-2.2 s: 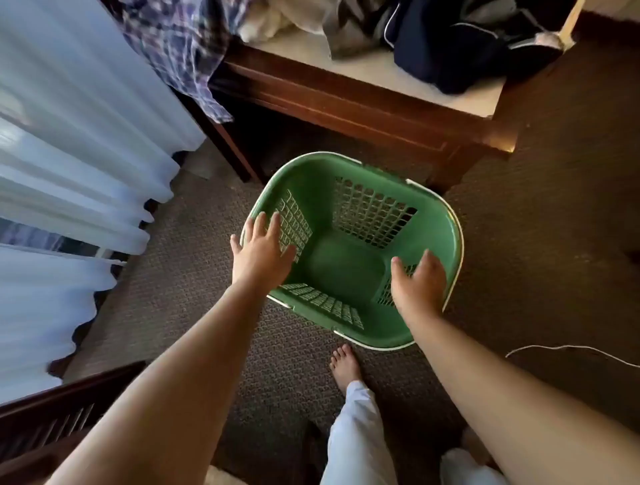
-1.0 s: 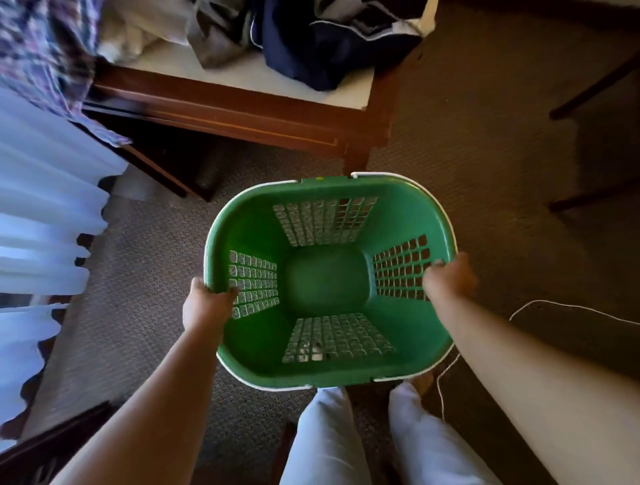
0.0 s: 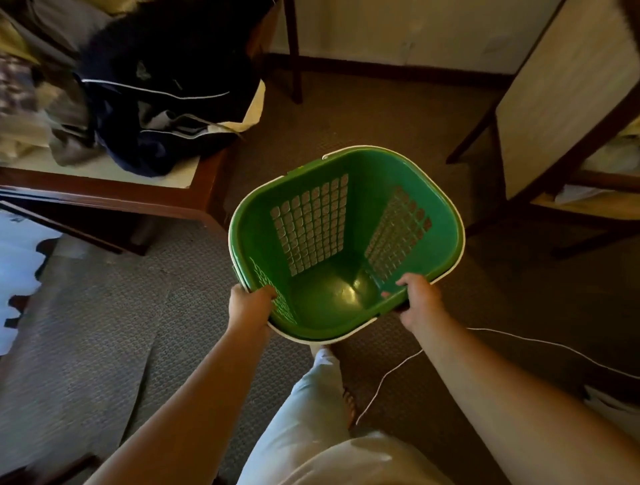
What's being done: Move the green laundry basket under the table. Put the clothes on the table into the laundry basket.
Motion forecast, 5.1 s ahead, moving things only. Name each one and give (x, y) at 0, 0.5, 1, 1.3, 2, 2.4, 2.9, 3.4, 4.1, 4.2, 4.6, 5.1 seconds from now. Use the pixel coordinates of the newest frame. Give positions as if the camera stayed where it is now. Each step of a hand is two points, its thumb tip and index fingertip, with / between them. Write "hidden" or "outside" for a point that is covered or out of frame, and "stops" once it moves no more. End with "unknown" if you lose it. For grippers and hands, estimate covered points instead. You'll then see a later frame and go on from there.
green laundry basket: (342, 245) (356, 175) (365, 132) (362, 140) (332, 140) (317, 133) (287, 157) (296, 162) (308, 161) stops
left hand: (275, 292)/(260, 287) (386, 246)/(365, 199) (404, 166)/(387, 161) (388, 156)/(372, 144) (358, 157)/(343, 147) (347, 157)/(335, 151) (342, 195)/(325, 188) (352, 185)/(339, 190) (358, 176)/(334, 180) (354, 169)/(327, 174) (348, 112)/(315, 113) (275, 24)/(237, 18)
right hand: (394, 287)/(398, 282) (400, 203)/(402, 206) (403, 130)/(405, 141) (390, 118)/(401, 78) (366, 139)/(364, 139) (348, 131)/(341, 133) (343, 169)/(332, 168) (354, 176)/(343, 178) (356, 170)/(337, 168) (354, 160)/(334, 155) (356, 100)/(330, 92) (291, 12)/outside

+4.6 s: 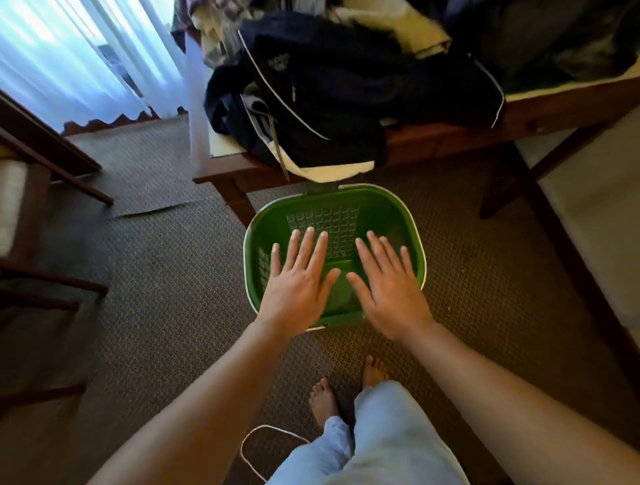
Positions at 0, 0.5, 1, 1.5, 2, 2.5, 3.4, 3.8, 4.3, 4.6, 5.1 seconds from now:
navy jacket with white piping: (330, 95) (330, 95) (330, 95) (330, 95) (342, 85) (365, 42) (348, 50) (325, 37) outside outside outside
blue plaid shirt: (215, 10) (215, 10) (215, 10) (215, 10) (215, 10) (215, 10) (215, 10) (215, 10) (215, 10) outside outside
left hand: (335, 269)/(321, 232) (349, 136)/(331, 98) (374, 44)/(329, 12) (349, 56)/(277, 26) (320, 78)/(296, 61) (306, 25)/(281, 6) (311, 62)/(286, 24) (283, 33)/outside outside outside outside
right hand: (353, 272)/(362, 238) (383, 145)/(388, 105) (398, 29)/outside (338, 25)/(318, 1) (325, 29)/(301, 12) outside (291, 49)/(253, 17) (274, 47)/(235, 9) outside outside outside

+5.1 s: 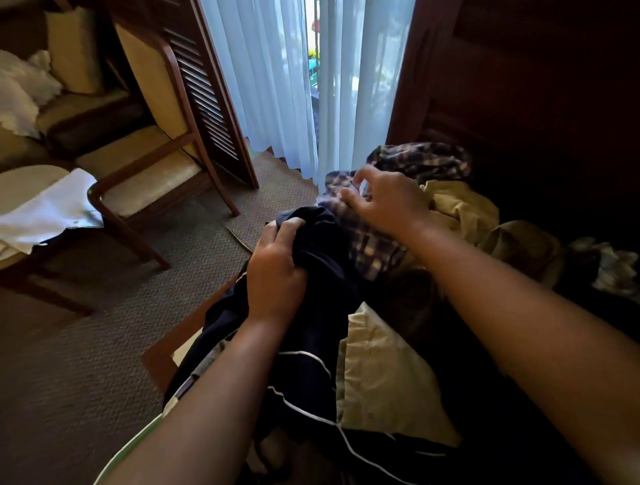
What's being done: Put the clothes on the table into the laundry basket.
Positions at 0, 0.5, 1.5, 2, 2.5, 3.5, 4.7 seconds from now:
navy jacket with white piping: (305, 325) (300, 335) outside outside outside outside outside
blue plaid shirt: (375, 205) (385, 189) (288, 287) outside outside outside hidden
left hand: (297, 260)/(302, 222) (369, 291)/(337, 228) (139, 392)/(110, 324) outside outside outside outside
right hand: (341, 190)/(356, 183) (341, 234)/(351, 192) (275, 305)/(288, 262) outside outside outside outside

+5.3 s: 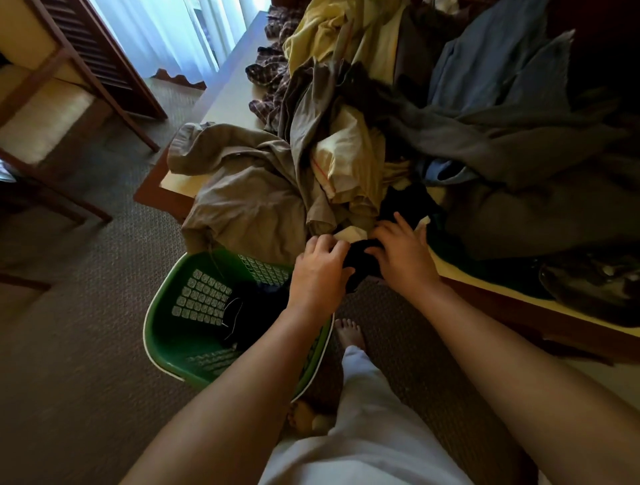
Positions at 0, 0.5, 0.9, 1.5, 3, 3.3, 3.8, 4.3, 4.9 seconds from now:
navy jacket with white piping: (290, 300) (305, 305) (262, 317) (274, 333) stops
gray-brown garment: (260, 185) (260, 185) (260, 185) (260, 185) (251, 208) (199, 243) (174, 208) (220, 96) (265, 41)
yellow garment: (322, 32) (322, 32) (322, 32) (322, 32) (322, 32) (322, 32) (322, 32) (322, 32) (332, 21)
left hand: (347, 273)/(343, 249) (272, 289)/(276, 291) (192, 322)/(194, 310) (232, 305)/(214, 274) (250, 202)/(242, 165) (180, 236)/(178, 194) (170, 197)/(156, 141) (206, 90)/(194, 45) (271, 51)/(252, 22)
right hand: (371, 250)/(373, 241) (301, 290)/(303, 277) (224, 326)/(220, 308) (254, 312)/(248, 275) (264, 162)/(264, 127) (219, 201)/(224, 163) (237, 171)/(247, 129) (277, 56)/(283, 17) (311, 69)/(317, 39)

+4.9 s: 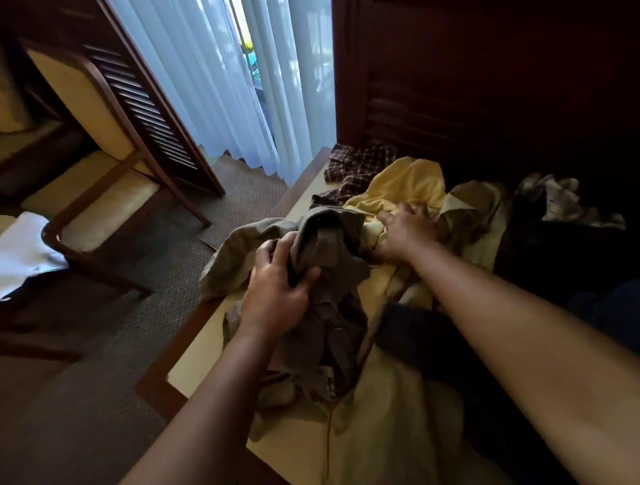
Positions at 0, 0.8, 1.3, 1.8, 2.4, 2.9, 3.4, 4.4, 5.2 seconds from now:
gray-brown garment: (305, 295) outside outside outside outside outside hidden hidden hidden
yellow garment: (400, 200) (305, 326) outside outside outside outside outside stops
left hand: (317, 269)/(299, 231) (140, 423)/(128, 404) outside outside outside outside outside (341, 357)/(336, 318) (423, 218)/(385, 174)
right hand: (368, 253)/(380, 211) (246, 411)/(248, 366) outside outside outside outside outside (375, 348)/(378, 310) (418, 249)/(451, 214)

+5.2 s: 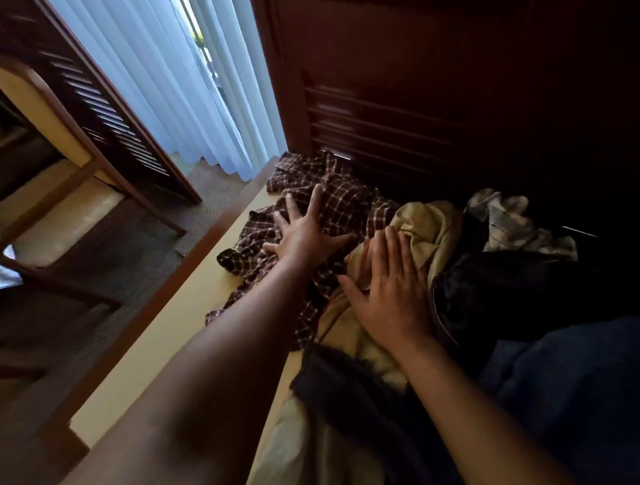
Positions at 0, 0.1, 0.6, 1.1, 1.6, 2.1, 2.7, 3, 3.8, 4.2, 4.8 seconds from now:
brown checked shirt: (305, 230) (310, 232) (274, 276) (177, 382) (171, 439) (179, 426) outside outside outside outside outside
khaki pants with red piping: (360, 325) (360, 325) (360, 325) outside outside outside outside outside outside outside outside
left hand: (359, 238)/(320, 187) (364, 242)/(330, 201) (275, 285)/(259, 269) (149, 398)/(125, 384) (174, 449)/(141, 407) (207, 464)/(175, 400) outside outside outside outside outside
right hand: (346, 275)/(385, 234) (344, 276)/(385, 235) (333, 304)/(374, 260) (254, 420)/(248, 434) (266, 452)/(266, 350) (301, 389)/(285, 343) outside outside outside outside outside

